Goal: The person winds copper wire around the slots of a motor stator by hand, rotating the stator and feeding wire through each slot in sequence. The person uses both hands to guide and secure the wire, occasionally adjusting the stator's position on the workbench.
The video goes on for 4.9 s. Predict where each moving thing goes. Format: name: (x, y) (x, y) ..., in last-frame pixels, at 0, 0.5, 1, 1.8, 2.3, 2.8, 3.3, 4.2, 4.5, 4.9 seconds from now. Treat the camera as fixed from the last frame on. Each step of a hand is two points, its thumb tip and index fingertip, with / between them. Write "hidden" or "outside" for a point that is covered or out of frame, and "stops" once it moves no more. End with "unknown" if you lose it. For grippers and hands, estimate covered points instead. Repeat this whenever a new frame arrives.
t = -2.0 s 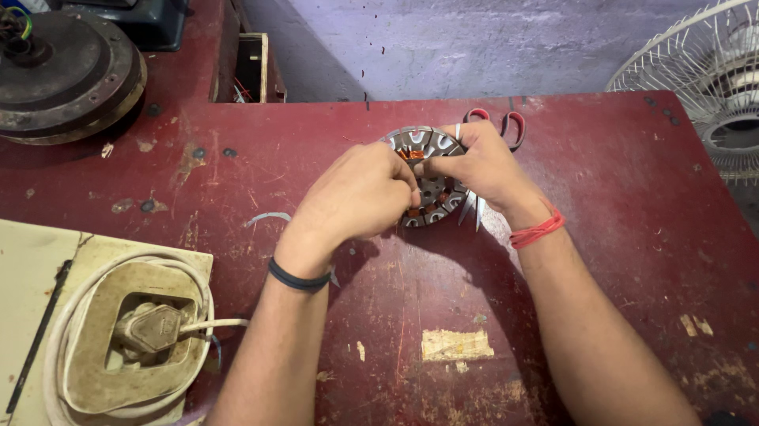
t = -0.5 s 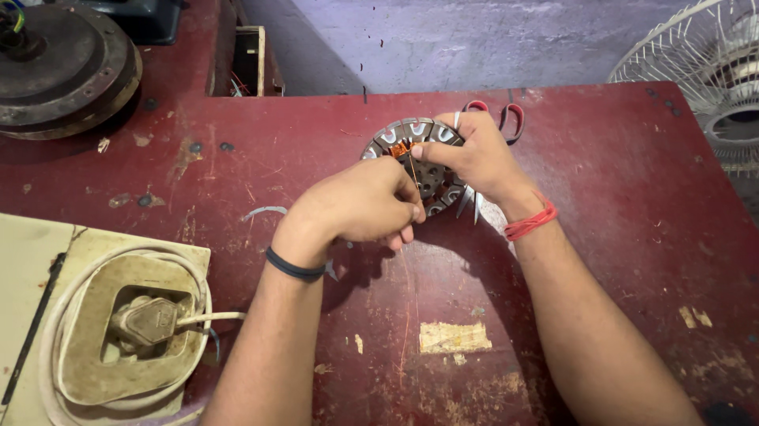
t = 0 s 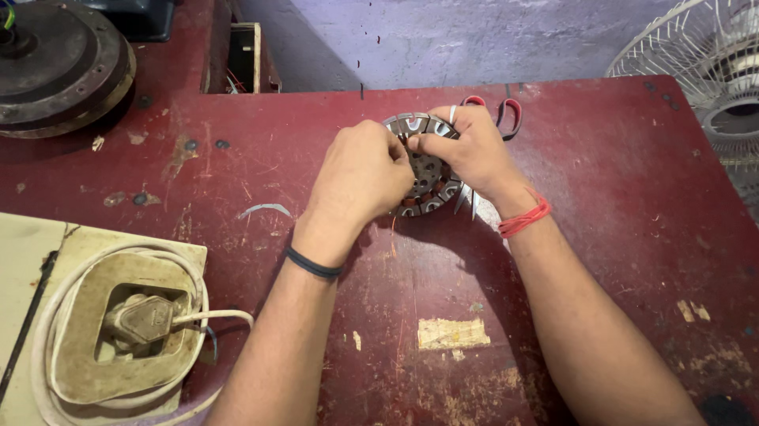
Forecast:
round motor stator with copper coils: (413, 164) (410, 165) (419, 165) (413, 165) (412, 161) (434, 174) (415, 165) stops
thin copper wire strand: (404, 160) (418, 227) (408, 221) (403, 189) (400, 167) (398, 146) (396, 124) (414, 150) (414, 159) (412, 171)
left hand: (398, 157)/(400, 161) (411, 236)/(416, 246) (422, 186)/(427, 198) (397, 142)/(397, 153) (452, 181)/(452, 198) (437, 140)/(470, 140) (399, 111)/(404, 150) (413, 138)/(409, 167) (411, 146)/(411, 172) (411, 156)/(407, 181)
right hand: (414, 143)/(411, 140) (413, 144)/(414, 141) (433, 162)/(420, 143) (444, 147)/(432, 141) (444, 151)/(433, 143) (442, 143)/(429, 124) (441, 139)/(437, 108) (430, 136)/(416, 108) (427, 140)/(414, 120) (426, 145)/(417, 139)

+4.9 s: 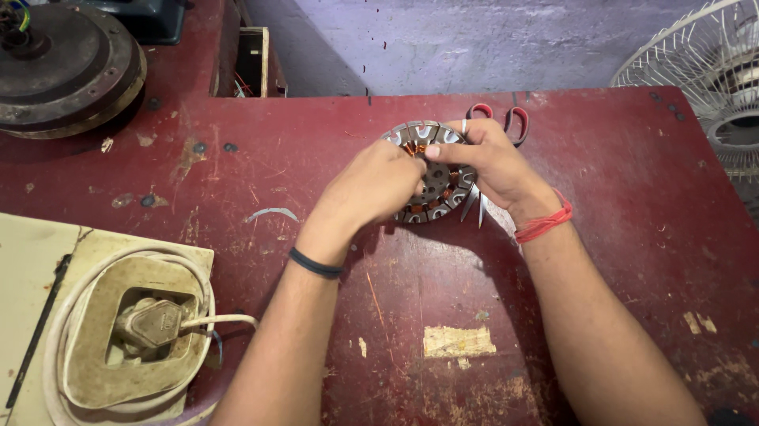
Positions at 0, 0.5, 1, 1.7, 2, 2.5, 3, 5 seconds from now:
thin copper wire strand: (420, 178) (434, 217) (431, 228) (424, 186) (426, 188) (421, 185) (417, 179) hidden
left hand: (418, 163)/(415, 187) (443, 222)/(424, 250) (441, 241)/(427, 261) (401, 122)/(389, 121) (415, 147)/(417, 128) (415, 152)/(410, 131) (406, 149)/(402, 131) (410, 148)/(385, 131)
right hand: (434, 153)/(424, 146) (435, 168)/(424, 148) (428, 164)/(425, 149) (430, 153)/(424, 143) (428, 148)/(425, 142) (424, 156)/(428, 149) (419, 159)/(424, 148) unknown

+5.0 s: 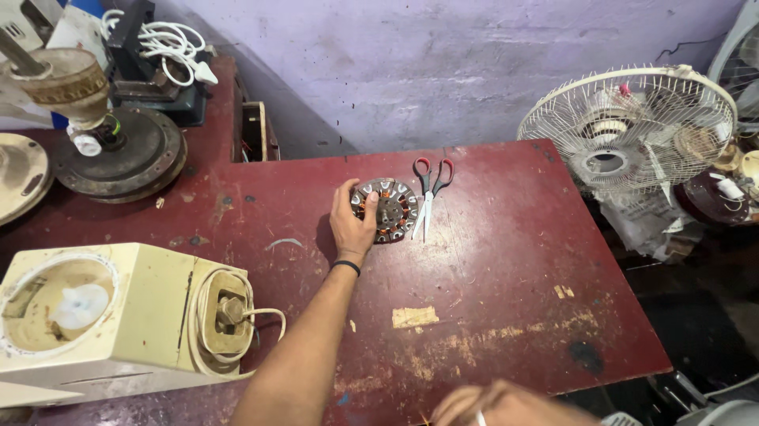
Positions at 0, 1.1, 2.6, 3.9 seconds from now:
thin copper wire strand: hidden (395, 200) (370, 195) (376, 223)
left hand: (374, 192)/(357, 181) (371, 206)/(385, 196) (359, 191)/(366, 209) (373, 224)/(382, 242)

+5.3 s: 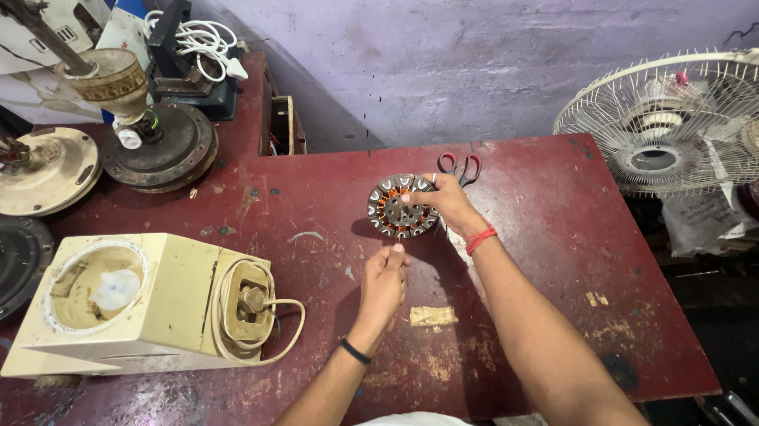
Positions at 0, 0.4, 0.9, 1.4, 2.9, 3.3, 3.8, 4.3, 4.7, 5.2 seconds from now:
thin copper wire strand: (397, 237) (394, 243) (392, 248) (394, 247) (399, 223) (395, 268) (402, 197) (381, 299) (388, 282) (401, 247)
left hand: (397, 247)/(407, 264) (389, 270)/(403, 267) (385, 273)/(399, 273) (390, 262)/(400, 271) (393, 239)/(406, 237) (382, 320)/(396, 323) (399, 197)/(408, 203) (363, 369)/(367, 359) (394, 237)/(356, 190) (406, 229)/(374, 178)
right hand: (406, 200)/(402, 187) (407, 204)/(404, 185) (409, 203)/(409, 185) (406, 199)/(410, 181) (406, 194)/(425, 175) (408, 194)/(427, 177) (409, 193)/(426, 175) (406, 194)/(425, 176) (409, 190)/(414, 193) (394, 267)/(399, 275)

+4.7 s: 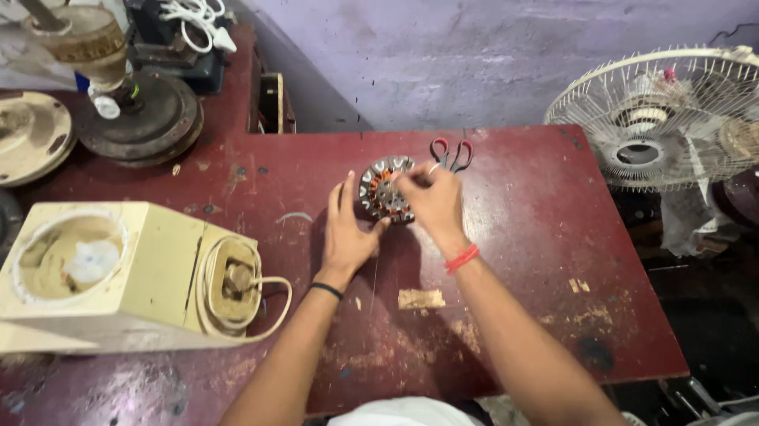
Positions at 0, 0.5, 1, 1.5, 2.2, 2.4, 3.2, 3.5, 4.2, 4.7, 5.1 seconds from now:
thin copper wire strand: (377, 266) (392, 231) (383, 186) (386, 272) (387, 280) hidden hidden hidden (415, 200) (418, 233) (406, 203)
left hand: (385, 221)/(347, 172) (397, 214)/(366, 161) (397, 213)/(368, 161) (398, 214)/(368, 161) (399, 215)/(368, 163) (394, 211)/(369, 163) (400, 214)/(369, 162) (399, 215)/(369, 162) (401, 215)/(369, 162) (386, 206)/(371, 178) (400, 192)/(408, 198)
right hand: (401, 174)/(406, 177) (384, 251)/(389, 258) (387, 187)/(401, 190) (376, 340)/(390, 345) (382, 401)/(381, 397) (385, 215)/(395, 222) (402, 211)/(395, 202) (393, 208)/(381, 188) (425, 187)/(414, 179) (418, 177)/(415, 168) (405, 171)/(398, 158)

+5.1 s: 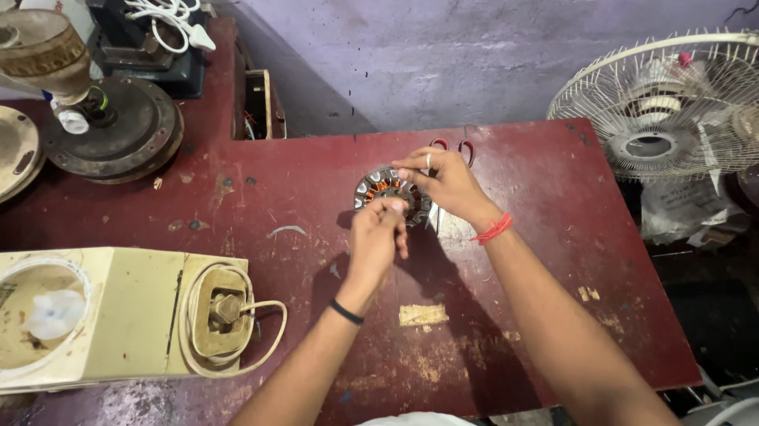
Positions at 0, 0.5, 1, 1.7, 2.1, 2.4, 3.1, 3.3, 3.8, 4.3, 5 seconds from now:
thin copper wire strand: (403, 213) (391, 188) (393, 184) (391, 182) (393, 191) (390, 199) (390, 211) (389, 213) (380, 273) (371, 273) (374, 291)
left hand: (397, 202)/(406, 208) (385, 185)/(392, 192) (386, 175)/(393, 183) (385, 174)/(392, 182) (388, 183)/(395, 191) (387, 193)/(393, 197) (386, 213)/(397, 212) (388, 221)/(399, 219) (371, 324)/(384, 326) (360, 328)/(361, 314) outside
right hand: (402, 178)/(394, 164) (412, 183)/(411, 177) (406, 182)/(404, 160) (401, 185)/(393, 164) (401, 193)/(393, 178) (401, 195)/(394, 179) (398, 194)/(396, 181) (396, 193)/(397, 181) (392, 189)/(393, 185) (393, 187)/(393, 179) (392, 189)/(390, 179)

